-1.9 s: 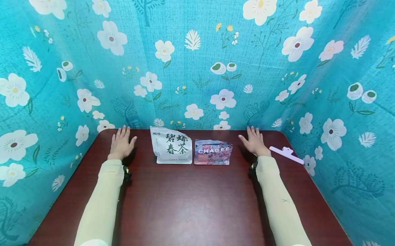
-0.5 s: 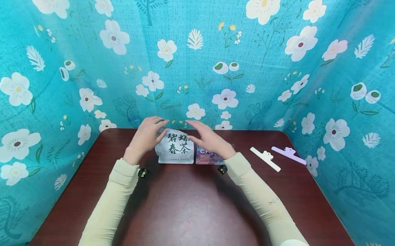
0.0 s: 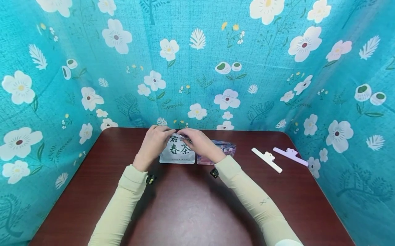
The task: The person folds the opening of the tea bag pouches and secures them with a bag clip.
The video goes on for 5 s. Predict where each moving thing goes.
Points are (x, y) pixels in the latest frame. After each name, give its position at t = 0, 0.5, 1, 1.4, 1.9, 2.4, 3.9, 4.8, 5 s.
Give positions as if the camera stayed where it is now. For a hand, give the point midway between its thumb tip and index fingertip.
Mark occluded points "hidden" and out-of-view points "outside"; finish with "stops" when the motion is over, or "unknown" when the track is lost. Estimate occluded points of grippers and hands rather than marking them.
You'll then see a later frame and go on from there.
white tea pouch with green Chinese characters: (177, 147) (176, 147) (173, 152) (176, 155) (180, 165) stops
left hand: (176, 132) (175, 133) (170, 134) (173, 138) (178, 149) (181, 151) (195, 154) (198, 154) (198, 153)
right hand: (182, 137) (182, 136) (180, 137) (183, 142) (187, 152) (187, 154) (198, 159) stops

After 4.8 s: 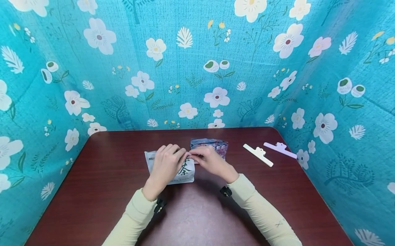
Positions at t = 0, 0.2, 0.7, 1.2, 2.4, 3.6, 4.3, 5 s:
left hand: (190, 153) (190, 153) (190, 153) (190, 154) (179, 153) (168, 152) (168, 151) (170, 156)
right hand: (191, 157) (191, 156) (190, 156) (191, 156) (189, 155) (188, 161) (185, 163) (180, 157)

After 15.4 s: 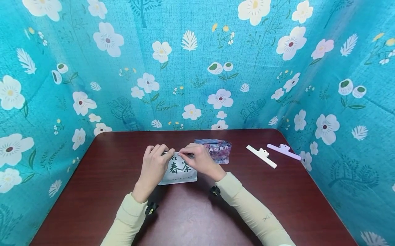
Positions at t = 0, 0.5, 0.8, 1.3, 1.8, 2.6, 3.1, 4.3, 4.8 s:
right hand: (181, 155) (187, 156) (188, 156) (192, 156) (192, 156) (229, 139) (252, 144) (266, 154) (262, 153)

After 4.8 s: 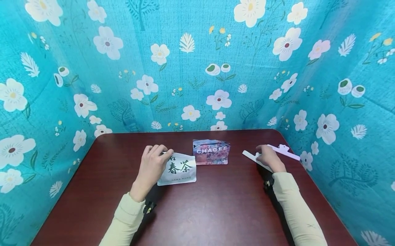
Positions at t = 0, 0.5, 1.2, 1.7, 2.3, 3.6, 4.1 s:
white bag clip: (258, 161) (253, 153) (239, 144) (221, 146) (204, 153) (196, 154) (195, 155)
right hand: (261, 154) (256, 147) (243, 140) (225, 144) (208, 152) (201, 156) (200, 156)

